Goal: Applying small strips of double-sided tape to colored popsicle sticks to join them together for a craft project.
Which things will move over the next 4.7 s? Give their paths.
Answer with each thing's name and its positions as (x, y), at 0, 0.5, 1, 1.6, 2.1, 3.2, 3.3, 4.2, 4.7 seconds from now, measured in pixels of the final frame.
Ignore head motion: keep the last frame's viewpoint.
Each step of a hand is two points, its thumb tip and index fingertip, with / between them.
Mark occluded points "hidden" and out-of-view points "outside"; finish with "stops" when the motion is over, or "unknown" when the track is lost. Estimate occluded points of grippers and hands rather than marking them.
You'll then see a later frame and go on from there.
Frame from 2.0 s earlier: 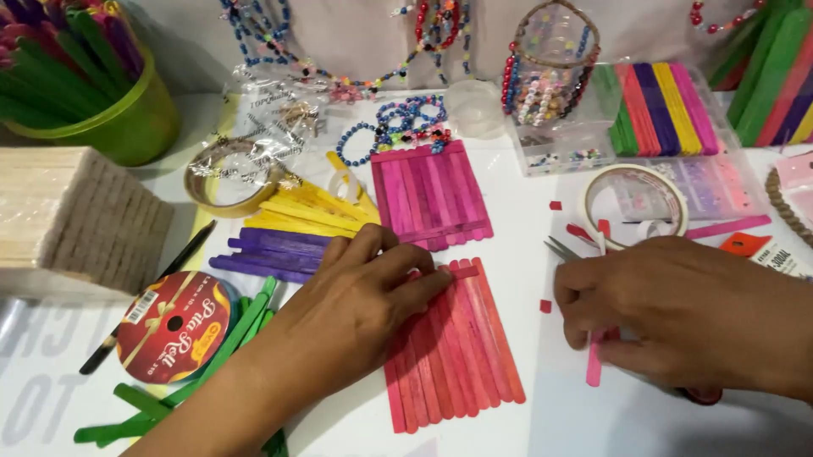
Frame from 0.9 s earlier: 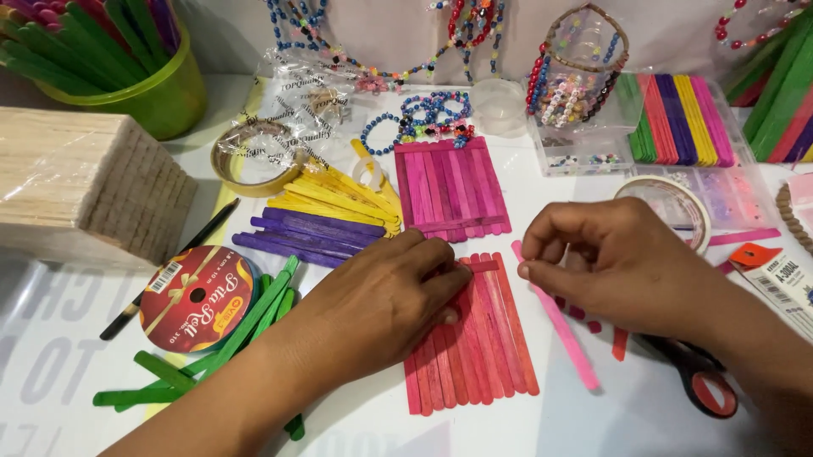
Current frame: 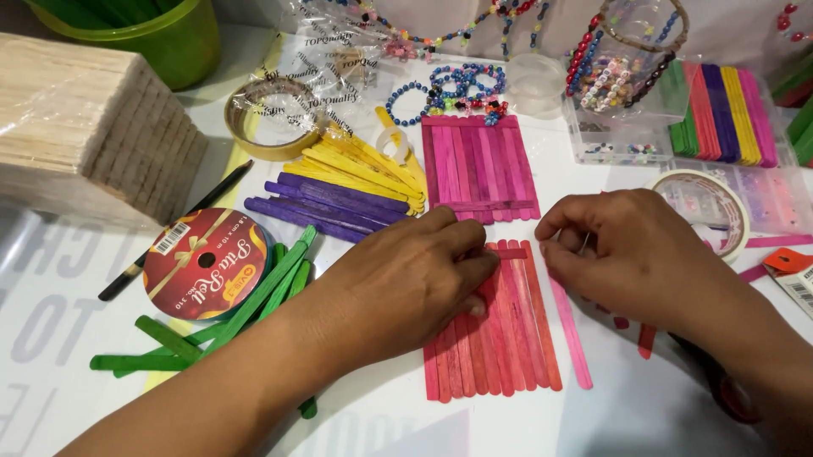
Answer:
pink popsicle stick: (565, 316) (558, 314) (550, 312) stops
left hand: (485, 303)/(464, 286) (486, 299)/(464, 284) (485, 298)/(489, 265) (486, 298)/(498, 257) (488, 291)/(499, 255) (452, 271)/(488, 249) (455, 272)/(488, 250) (459, 270)/(492, 250) (448, 269)/(490, 246)
right hand: (552, 249)/(545, 257) (562, 295)/(539, 251) (551, 289)/(525, 253) (550, 292)/(521, 255) (552, 290)/(526, 249) (551, 295)/(529, 254) (552, 294)/(531, 255) (550, 292)/(517, 255) (553, 283)/(528, 247)

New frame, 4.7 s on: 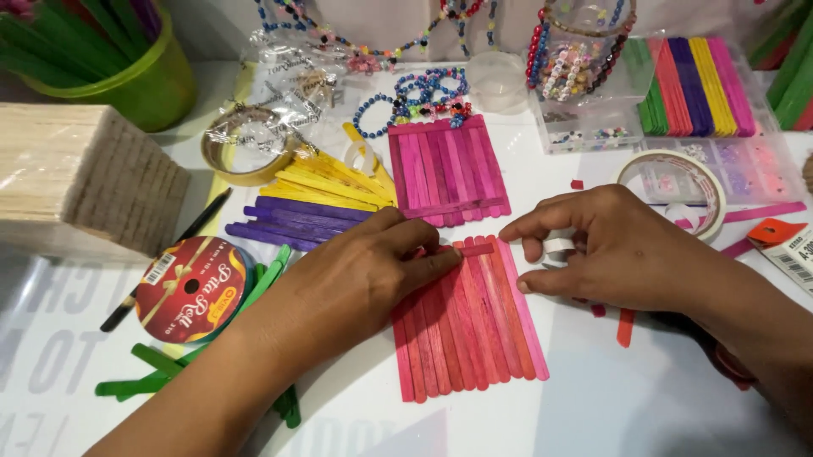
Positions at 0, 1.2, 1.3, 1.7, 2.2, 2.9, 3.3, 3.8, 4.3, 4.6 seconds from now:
pink popsicle stick: (525, 308) (544, 303) (544, 303) (544, 303) (569, 282) (560, 258) (560, 253) (518, 261) stops
coral-red popsicle stick panel: (461, 320) (461, 320) (461, 320) (461, 320) (453, 335) (459, 342) stops
left hand: (418, 275)/(458, 249) (330, 207)/(315, 233) (335, 214)/(328, 239) (440, 289)/(453, 253) (438, 291)/(463, 257) (539, 420)/(485, 278) (541, 419)/(505, 272) (530, 402)/(496, 273) (536, 397)/(490, 286) (535, 394)/(494, 280)
right hand: (526, 279)/(501, 245) (547, 252)/(531, 222) (555, 245)/(536, 215) (550, 250)/(533, 225) (554, 269)/(565, 267) (550, 254)/(586, 267) (555, 247)/(567, 248) (506, 259)/(529, 260) (532, 257)/(535, 268) (521, 262)/(520, 268)

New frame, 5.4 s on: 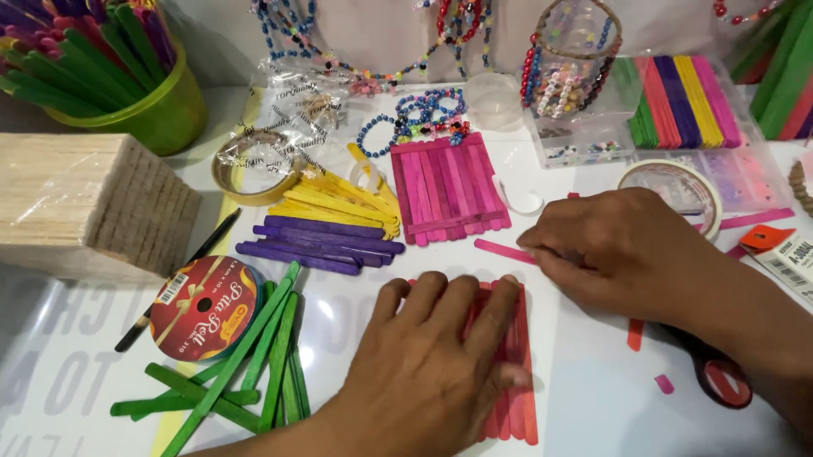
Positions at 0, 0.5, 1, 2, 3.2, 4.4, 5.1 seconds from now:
pink popsicle stick: (536, 259) (550, 299) stops
coral-red popsicle stick panel: (470, 357) (467, 360) (464, 356) (469, 348) (501, 284) (465, 318) (463, 318)
orange-red popsicle stick: (526, 359) (526, 359) (521, 360) (529, 346) hidden (509, 309) (511, 311)
left hand: (538, 372)/(506, 282) (393, 286)/(406, 288) (429, 339)/(407, 297) (434, 372)/(426, 280) (435, 297)/(451, 294) (489, 410)/(505, 357) (516, 385)/(498, 360)
right hand: (539, 250)/(531, 258) (539, 317)/(513, 275) (537, 354)/(511, 274) (519, 350)/(506, 277) (557, 285)/(558, 273) (531, 337)/(516, 296) (523, 344)/(506, 250)

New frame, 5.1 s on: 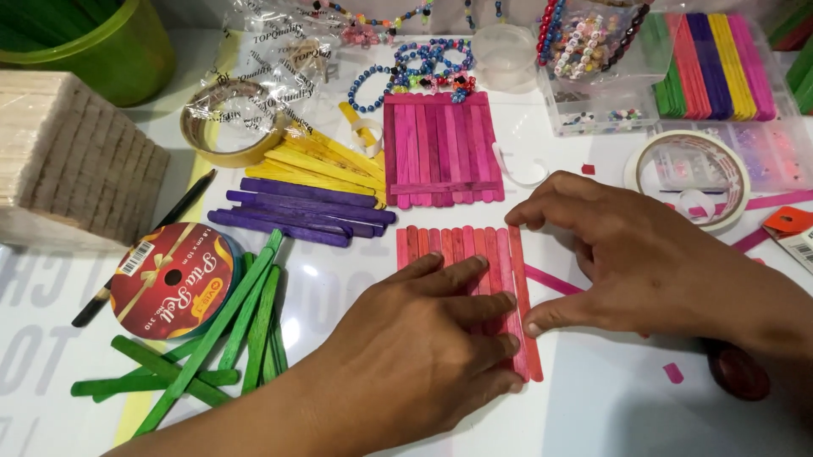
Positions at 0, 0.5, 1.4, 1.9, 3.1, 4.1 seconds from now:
left hand: (519, 378)/(500, 350) (527, 373)/(504, 350) (523, 375)/(507, 344) (530, 370)/(506, 353) (514, 364)/(517, 351) (498, 364)/(526, 356)
right hand: (525, 331)/(512, 229) (525, 339)/(515, 248) (522, 336)/(513, 245) (520, 328)/(518, 246) (522, 328)/(519, 246) (563, 274)/(545, 254)

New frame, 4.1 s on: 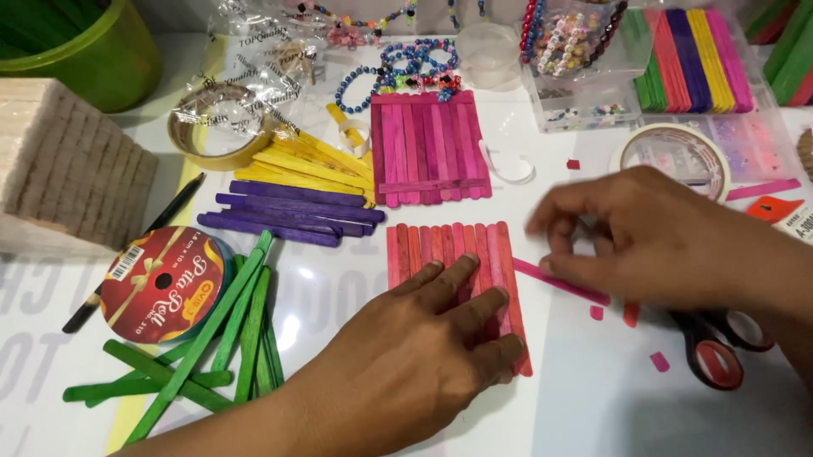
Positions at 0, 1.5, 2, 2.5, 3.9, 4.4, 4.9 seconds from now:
pink popsicle stick: (561, 282) (577, 200) stops
left hand: (487, 358)/(515, 349) (489, 358)/(513, 346) (481, 360)/(511, 343) (483, 357)/(510, 343) (480, 357)/(514, 344) (518, 363)/(515, 335) (395, 231)/(393, 217)
right hand: (550, 268)/(533, 249) (552, 215)/(558, 201) (516, 262)/(544, 266) (515, 238)/(496, 229) (507, 274)/(503, 239) (508, 235)/(500, 210) (564, 156)/(555, 128)

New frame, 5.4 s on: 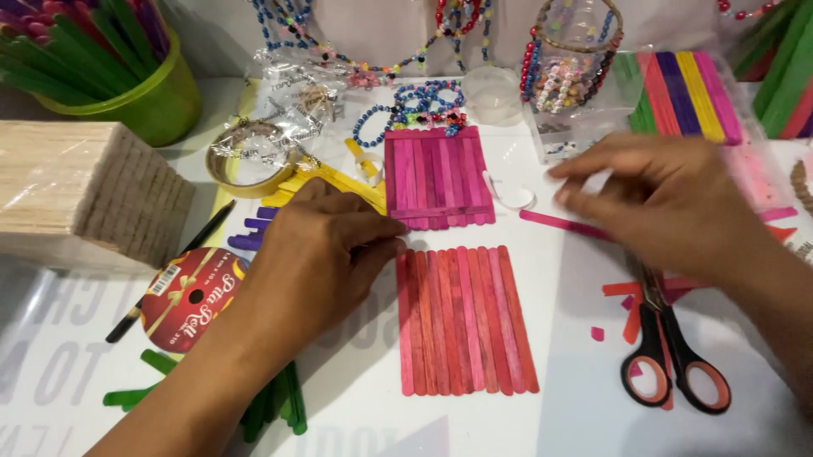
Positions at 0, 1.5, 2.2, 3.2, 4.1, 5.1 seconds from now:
pink popsicle stick: (574, 227) (574, 227) (576, 226) (517, 381) (512, 379) (502, 381)
coral-red popsicle stick panel: (464, 320) (467, 321) (461, 314) (450, 318) stops
orange-red popsicle stick: (518, 317) (522, 315) (508, 304) hidden hidden hidden
left hand: (406, 244)/(404, 236) (471, 305)/(477, 252) (472, 338)/(497, 301) (468, 346)/(509, 319) (472, 342)/(514, 321) (471, 343)/(507, 321)
right hand: (565, 200)/(550, 177) (523, 406)/(544, 351) (590, 222)/(576, 203) (523, 373)/(548, 380) (520, 375)/(556, 386) (513, 378)/(545, 388)

